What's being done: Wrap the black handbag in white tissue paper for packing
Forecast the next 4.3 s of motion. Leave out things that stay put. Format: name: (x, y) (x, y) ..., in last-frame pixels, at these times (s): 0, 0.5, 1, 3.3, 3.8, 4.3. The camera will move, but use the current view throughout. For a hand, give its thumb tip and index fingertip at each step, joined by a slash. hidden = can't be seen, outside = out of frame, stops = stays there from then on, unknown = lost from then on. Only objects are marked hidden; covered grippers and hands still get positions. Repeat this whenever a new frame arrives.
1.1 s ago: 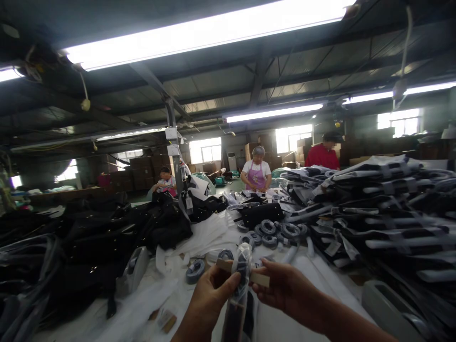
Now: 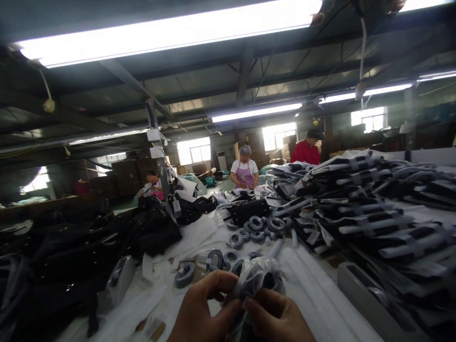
black handbag with tissue-wrapped handles: (253, 300) (262, 300) (267, 309) hidden hidden (270, 298)
left hand: (241, 301)/(242, 288) (247, 295)/(244, 280) (243, 290)/(241, 283) unknown
right hand: (245, 297)/(237, 294) (248, 287)/(245, 294) (243, 291)/(242, 285) (416, 309)/(420, 323) outside (263, 300)/(257, 314)

